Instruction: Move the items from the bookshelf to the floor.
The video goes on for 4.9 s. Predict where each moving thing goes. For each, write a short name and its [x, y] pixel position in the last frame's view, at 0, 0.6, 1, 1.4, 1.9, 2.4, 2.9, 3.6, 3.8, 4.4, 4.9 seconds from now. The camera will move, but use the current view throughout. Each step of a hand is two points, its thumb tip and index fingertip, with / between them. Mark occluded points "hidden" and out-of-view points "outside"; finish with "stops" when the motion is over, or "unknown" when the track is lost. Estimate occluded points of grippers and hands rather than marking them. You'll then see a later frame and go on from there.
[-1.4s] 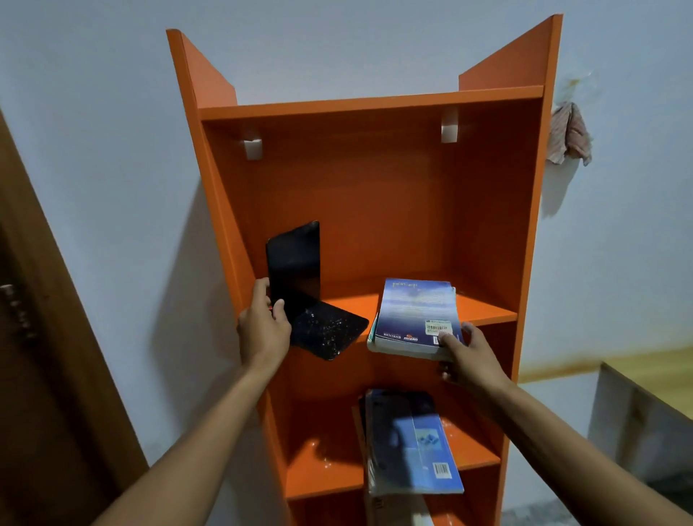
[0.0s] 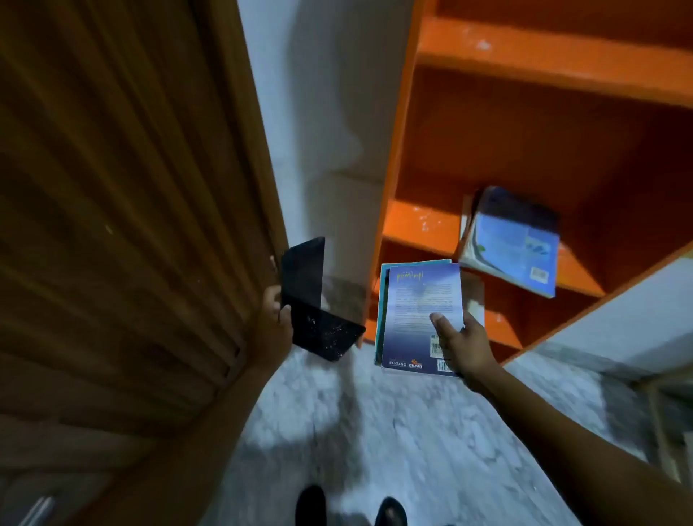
black metal bookend: [310, 311] [320, 397] [326, 405] [329, 405] [330, 416] stops
stack of books with purple cover: [420, 318] [384, 415] [376, 431] [378, 435] [379, 440] stops
stack of large books with light blue cover: [512, 243] [512, 243] [512, 243] [512, 243] [512, 243] [512, 243] [506, 249] [500, 266] [499, 280] [499, 280] [452, 358]
stack of books with beige cover: [473, 298] [473, 298] [473, 298] [473, 298] [473, 298] [473, 298] [457, 299] [452, 308] [446, 313] [447, 314] [425, 340]
left hand: [288, 306]/[289, 295] [308, 398]/[310, 390] [314, 406]/[315, 399] [318, 404]/[316, 401] [329, 375]/[326, 366] [423, 316]/[408, 295] [437, 318]/[428, 300] [433, 334]/[430, 321] [428, 335]/[425, 323] [431, 339]/[425, 328] [418, 348]/[413, 339]
right hand: [437, 317]/[434, 319] [390, 412]/[394, 419] [391, 431]/[387, 439] unknown

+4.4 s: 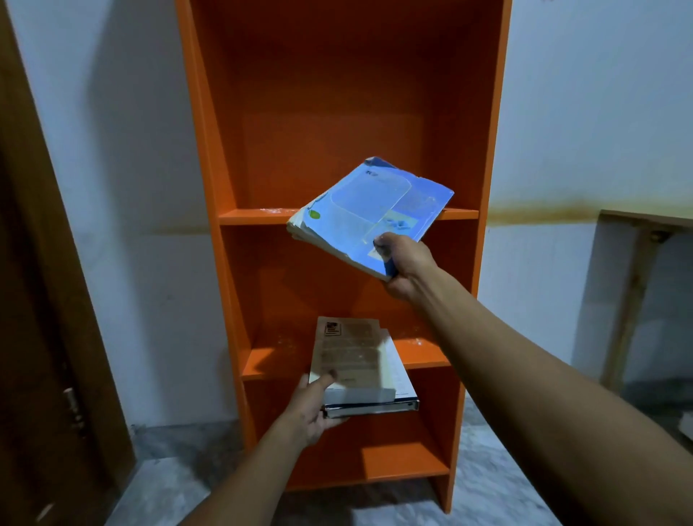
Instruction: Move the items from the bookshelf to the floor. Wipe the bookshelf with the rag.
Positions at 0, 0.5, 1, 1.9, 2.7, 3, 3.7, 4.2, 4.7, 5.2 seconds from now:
stack of large books with light blue cover: [370, 215] [364, 341] [372, 480] outside outside outside hidden hidden hidden hidden
stack of books with beige cover: [360, 365] [346, 422] outside outside hidden hidden hidden hidden hidden hidden
left hand: [341, 378]/[330, 374] [328, 400]/[318, 396] outside outside [253, 455]/[255, 455] [292, 182]/[300, 198] outside outside outside outside
right hand: [369, 242]/[380, 243] [384, 355]/[395, 331] [393, 479]/[398, 461] outside [374, 466]/[390, 460] [455, 211]/[462, 234] outside outside outside outside

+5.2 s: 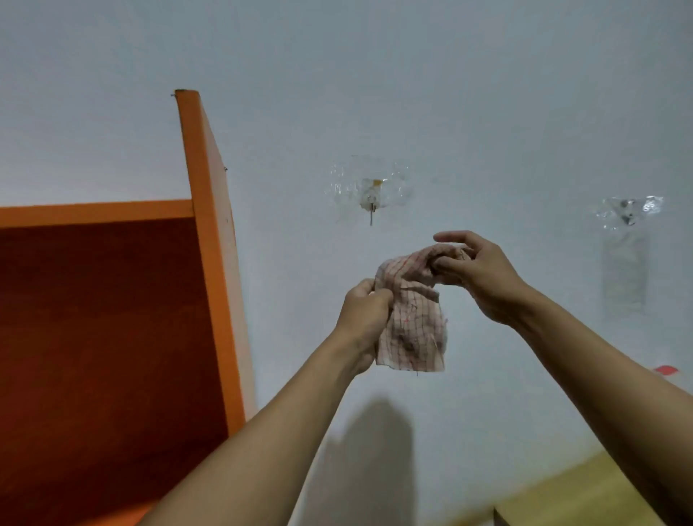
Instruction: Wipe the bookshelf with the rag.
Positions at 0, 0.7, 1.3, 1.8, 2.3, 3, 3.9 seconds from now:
pink checkered rag: [413, 309] hidden hidden hidden hidden hidden outside
left hand: [388, 305]/[400, 296] outside outside outside outside outside outside
right hand: [436, 266]/[433, 244] outside outside outside outside outside outside

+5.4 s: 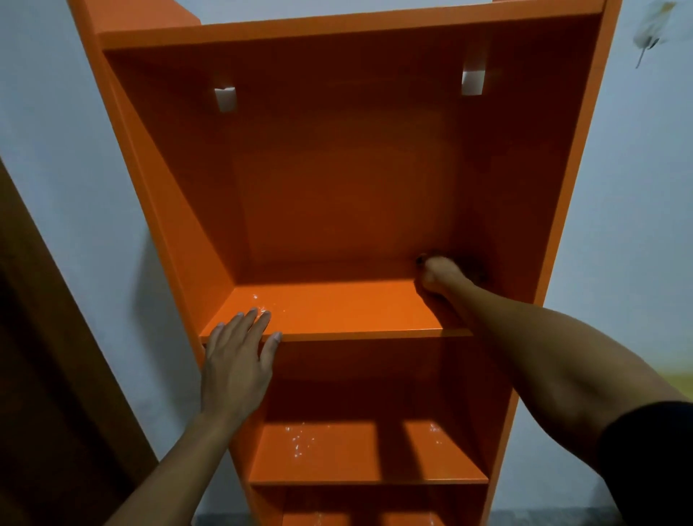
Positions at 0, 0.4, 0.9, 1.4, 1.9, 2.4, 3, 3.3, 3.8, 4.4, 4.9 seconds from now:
pink checkered rag: [427, 264] [394, 271] [303, 298] [293, 254] [262, 267] [227, 302] [284, 365] [389, 364] [481, 396] [406, 427] [371, 459]
left hand: [276, 335]/[264, 318] [275, 335]/[264, 317] [238, 330]/[248, 308] [204, 346]/[187, 295] [199, 344]/[185, 294] [184, 345]/[176, 292] [186, 344]/[171, 293] [219, 380]/[222, 333] [332, 461]/[324, 429] [329, 476]/[303, 471] [320, 476]/[298, 460]
right hand: [428, 277]/[427, 276] [361, 274]/[373, 277] [296, 304]/[302, 294] [297, 266]/[284, 256] [274, 276]/[275, 281] [222, 304]/[217, 297] [310, 383]/[298, 374] [412, 376]/[376, 366] [493, 404]/[469, 390] [412, 435]/[413, 422] [384, 458]/[367, 449]

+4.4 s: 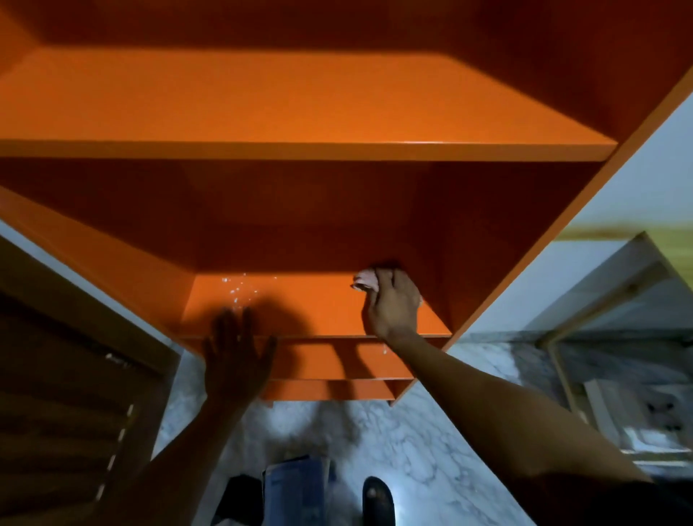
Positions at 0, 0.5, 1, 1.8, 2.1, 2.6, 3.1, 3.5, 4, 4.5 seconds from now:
pink checkered rag: [368, 281] [320, 318] [355, 255] [291, 241] [254, 267] [205, 344] [208, 257] [187, 338] [296, 337] [383, 337]
left hand: [272, 331]/[246, 322] [263, 329]/[239, 311] [264, 336]/[243, 312] [178, 361]/[166, 329] [184, 365]/[156, 329] [174, 371]/[149, 325] [169, 371]/[146, 327] [159, 365]/[148, 320] unknown
right hand: [373, 290]/[378, 275] [336, 317]/[317, 307] [346, 252]/[348, 243] [286, 247]/[282, 245] [245, 268]/[248, 269] [205, 331]/[199, 336] [197, 269]/[207, 259] [208, 344]/[180, 328] unknown

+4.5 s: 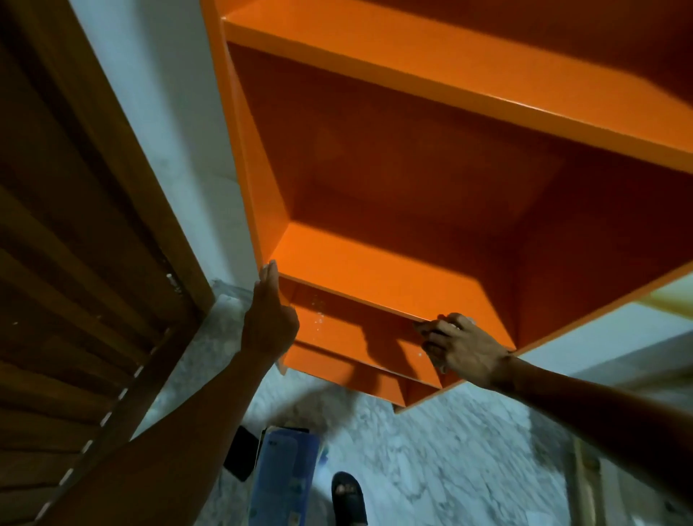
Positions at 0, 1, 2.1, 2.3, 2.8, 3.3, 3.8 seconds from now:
pink checkered rag: [435, 334] [410, 341] [402, 318] [364, 334] [354, 327] [330, 308] [320, 317]
left hand: [278, 308]/[268, 262] [346, 349]/[344, 327] [334, 349]/[331, 329] [329, 346]/[326, 327] [313, 342]/[304, 323] [302, 345]/[297, 326] [280, 345]/[272, 324]
right hand: [452, 370]/[437, 358] [412, 345]/[417, 343] [398, 323]/[398, 318] [359, 340]/[363, 329] [366, 336]/[349, 325] [330, 313]/[326, 309] [329, 321]/[316, 316]

